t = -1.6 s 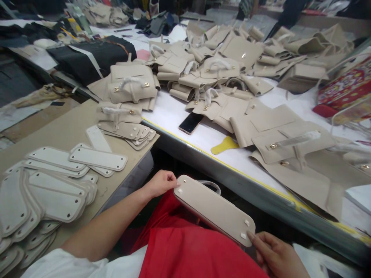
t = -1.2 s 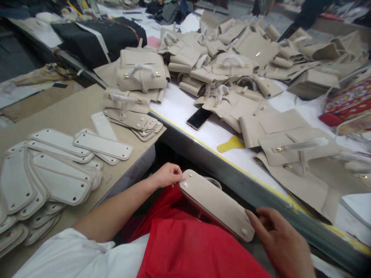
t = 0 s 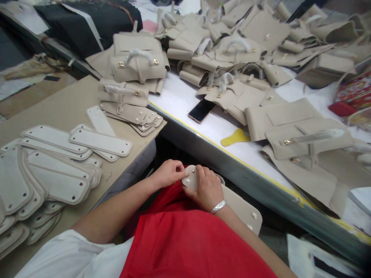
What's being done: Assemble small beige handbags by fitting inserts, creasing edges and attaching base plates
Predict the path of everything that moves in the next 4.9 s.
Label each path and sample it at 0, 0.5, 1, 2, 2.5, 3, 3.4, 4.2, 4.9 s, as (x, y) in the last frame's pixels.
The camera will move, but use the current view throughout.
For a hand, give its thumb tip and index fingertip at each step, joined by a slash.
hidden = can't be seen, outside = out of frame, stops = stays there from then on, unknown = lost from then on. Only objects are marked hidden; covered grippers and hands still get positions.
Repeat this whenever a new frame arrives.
left hand: (188, 175)/(183, 177) (190, 173)/(183, 176) (189, 175)/(184, 175) (187, 196)/(201, 182) (188, 195)/(200, 176) (192, 177)/(184, 179) (192, 177)/(181, 177) (193, 180)/(186, 172) (243, 237)/(252, 209)
right hand: (186, 186)/(195, 169) (187, 188)/(195, 172) (188, 193)/(197, 170) (200, 202)/(208, 179) (194, 199)/(205, 175) (190, 193)/(200, 172) (187, 188)/(198, 169) (218, 205)/(229, 182) (266, 235)/(263, 241)

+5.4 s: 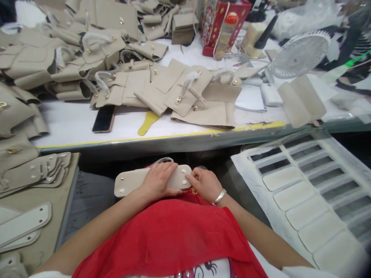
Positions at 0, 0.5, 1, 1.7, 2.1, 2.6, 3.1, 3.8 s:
left hand: (181, 192)/(179, 166) (186, 188)/(183, 166) (182, 179)/(184, 166) (181, 177)/(181, 167) (183, 191)/(183, 168) (183, 193)/(183, 167) (149, 184)/(148, 168) (118, 182)/(119, 172)
right hand: (187, 175)/(193, 182) (187, 175)/(193, 182) (186, 177)/(195, 182) (188, 174)/(187, 170) (187, 175)/(187, 170) (187, 177)/(187, 172) (186, 174)/(187, 168) (125, 195)/(121, 172)

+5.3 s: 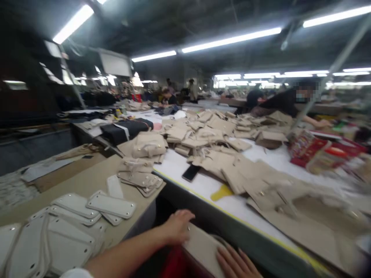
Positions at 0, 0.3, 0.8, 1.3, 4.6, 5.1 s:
beige handbag with studded base plate: (208, 252) (216, 258) (220, 258) (216, 258) hidden (194, 198)
left hand: (192, 234)/(197, 217) outside/(251, 265) outside/(258, 272) (200, 240)/(200, 231) unknown

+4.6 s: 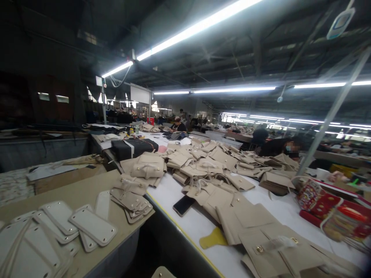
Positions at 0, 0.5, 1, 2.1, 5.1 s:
beige handbag with studded base plate: hidden (173, 236) (141, 239) outside hidden

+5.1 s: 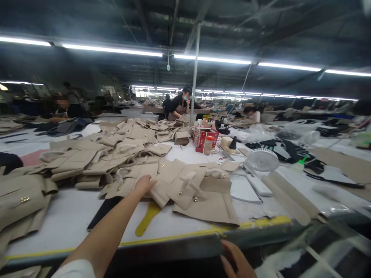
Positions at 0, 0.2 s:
right hand: (225, 259)/(223, 243) (199, 205)/(201, 201)

